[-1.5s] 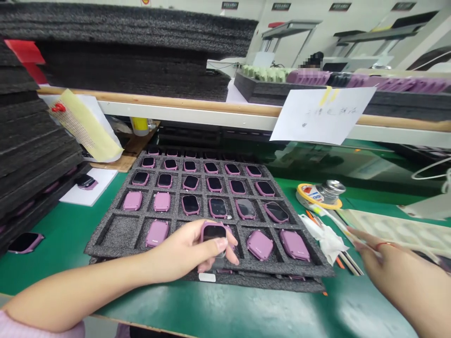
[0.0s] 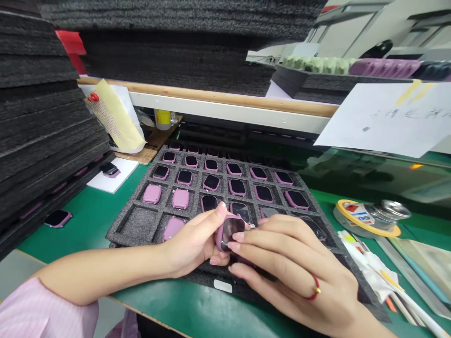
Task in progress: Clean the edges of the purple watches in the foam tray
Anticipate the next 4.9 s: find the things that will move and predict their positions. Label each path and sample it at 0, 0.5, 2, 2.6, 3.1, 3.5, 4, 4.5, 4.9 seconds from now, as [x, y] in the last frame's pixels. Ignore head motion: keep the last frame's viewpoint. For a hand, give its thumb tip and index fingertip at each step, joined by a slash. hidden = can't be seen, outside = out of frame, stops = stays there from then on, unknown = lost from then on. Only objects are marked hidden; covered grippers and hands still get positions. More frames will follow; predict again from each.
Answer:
purple watch: [231, 232] [233, 245] [141, 222] stops
stack of purple watches: hidden hidden [173, 171] [232, 201] [272, 212] [270, 217] [236, 229] [242, 238] [242, 239]
left hand: [237, 203]/[241, 231] [235, 198]/[240, 233] [253, 331]/[248, 333] [255, 327]/[252, 329] [254, 329]/[252, 327] [264, 287]/[257, 285] [228, 199]/[245, 209] [269, 287]/[261, 233] [265, 287]/[257, 234]
right hand: [238, 260]/[232, 244] [230, 255]/[235, 222] [171, 182]/[170, 170] [233, 213]/[214, 196] [280, 219]/[252, 202] [281, 221]/[258, 209] [223, 234]/[223, 194] [216, 262]/[241, 185] [215, 260]/[239, 188]

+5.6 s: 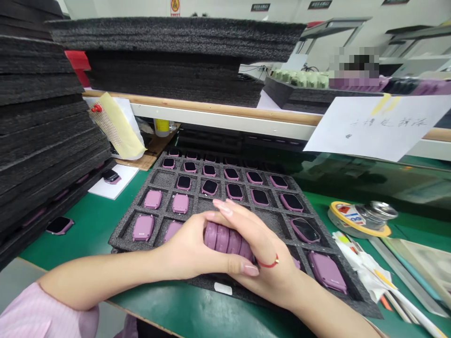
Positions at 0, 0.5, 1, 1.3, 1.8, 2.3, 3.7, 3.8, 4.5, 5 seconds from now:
stack of purple watches: [228, 241] [235, 257] [239, 239] [238, 239] [240, 235] [234, 235] [236, 241] [237, 241] [232, 239] [230, 239]
orange plastic pry stick: [381, 297] [381, 297] [381, 297] [381, 297] [381, 297] [381, 297] [381, 297] [381, 297] [381, 297] outside
left hand: [265, 276]/[258, 236] [255, 271]/[263, 245] [260, 289]/[231, 188] [268, 275]/[257, 223] [255, 255]/[242, 213] [255, 255]/[238, 218] [237, 236]/[238, 216] [236, 231]/[237, 214] [265, 262]/[235, 207] [258, 261]/[237, 226]
right hand: [213, 264]/[226, 206] [256, 226]/[217, 192] [216, 255]/[246, 175] [221, 261]/[246, 179] [220, 247]/[249, 175] [213, 252]/[243, 177] [215, 249]/[243, 184] [217, 250]/[247, 182] [351, 237]/[339, 240] outside/[404, 219]

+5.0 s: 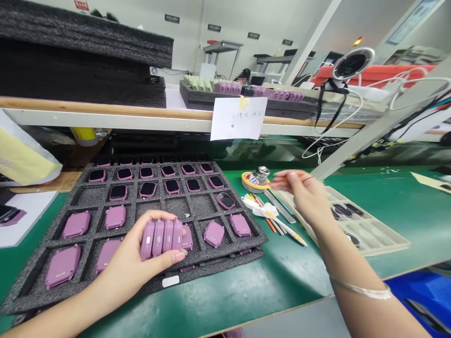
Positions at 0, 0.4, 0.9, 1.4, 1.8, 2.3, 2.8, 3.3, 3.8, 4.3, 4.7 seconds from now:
stack of purple watches: [163, 238] [170, 242] [165, 245] stops
orange plastic pry stick: [292, 176] [264, 192] [182, 238] [187, 232] [188, 230] [187, 231] [182, 228] [189, 232] [183, 224] [182, 223] [184, 234]
left hand: [184, 248]/[170, 223] [189, 261]/[175, 228] [187, 263]/[176, 233] stops

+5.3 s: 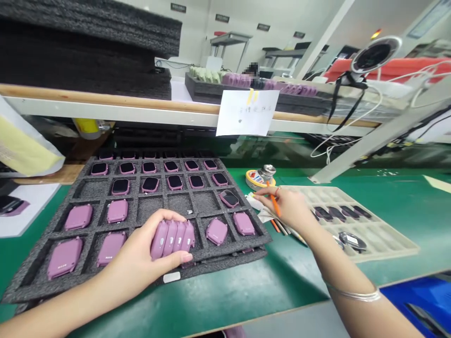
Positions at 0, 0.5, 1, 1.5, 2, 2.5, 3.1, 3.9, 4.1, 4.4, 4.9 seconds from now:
orange plastic pry stick: [274, 204] [263, 186] [187, 248] [187, 255] [188, 273] [194, 257] [186, 275] [252, 198] [279, 196] [281, 199] [238, 192]
small white wiping cloth: [256, 201] [241, 176] [161, 243] [160, 250] [158, 259] [158, 247] [156, 258] [223, 188] [260, 192] [266, 188] hidden
left hand: [188, 251]/[180, 225] [193, 262]/[182, 227] [188, 255]/[178, 231] [187, 257]/[177, 234] [185, 258]/[178, 230] [190, 258]/[178, 230] [187, 257]/[179, 231] [193, 265]/[178, 228] stops
right hand: [256, 193]/[256, 195] [235, 185]/[237, 181] [165, 239]/[156, 250] [163, 239]/[159, 247] [161, 244]/[159, 254] [165, 234]/[162, 241] [164, 243]/[161, 251] [222, 190]/[227, 190] [257, 192]/[265, 196] [262, 194]/[263, 194] [188, 213]/[188, 221]

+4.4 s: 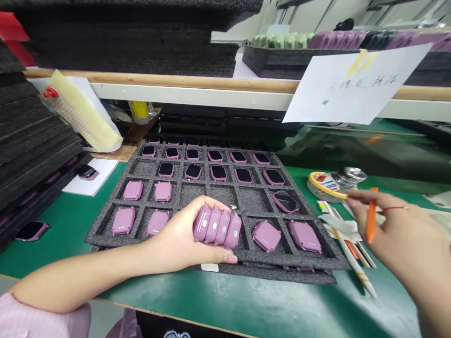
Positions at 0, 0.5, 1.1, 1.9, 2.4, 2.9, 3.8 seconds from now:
stack of purple watches: [217, 227] [217, 229] [218, 230] [215, 228] [218, 230] [207, 223] [220, 229]
orange plastic pry stick: [372, 215] [338, 193] [324, 221] [349, 239] stops
small white wiping cloth: [347, 196] hidden hidden [332, 222] [342, 222] [197, 242] [328, 211]
left hand: [237, 263]/[224, 216] [240, 264]/[223, 216] [239, 262]/[224, 215] [237, 256]/[223, 215] [238, 260]/[225, 216] [230, 256]/[221, 222] [240, 258]/[223, 211]
right hand: [337, 202]/[339, 202] [253, 206]/[251, 216] [252, 207]/[248, 212] [338, 208]/[325, 209] [359, 217]/[372, 227] [201, 239]/[199, 242] [293, 189]/[300, 181]

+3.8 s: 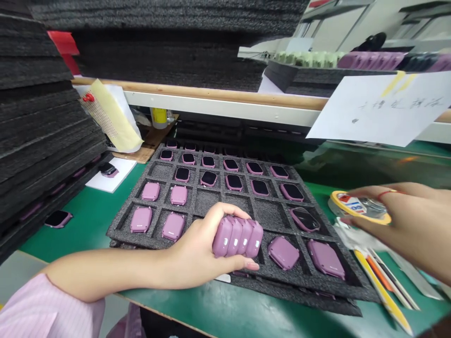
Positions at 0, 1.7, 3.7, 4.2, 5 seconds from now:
stack of purple watches: [238, 238] [236, 229] [242, 230] [251, 235] [248, 235]
left hand: [259, 270]/[242, 220] [239, 235]/[229, 205] [247, 249]/[227, 215] [267, 272]/[258, 239] [253, 235]/[254, 217]
right hand: [317, 206]/[323, 198] [228, 243]/[226, 212] [233, 248]/[235, 187] [226, 248]/[243, 191] [229, 238]/[240, 189]

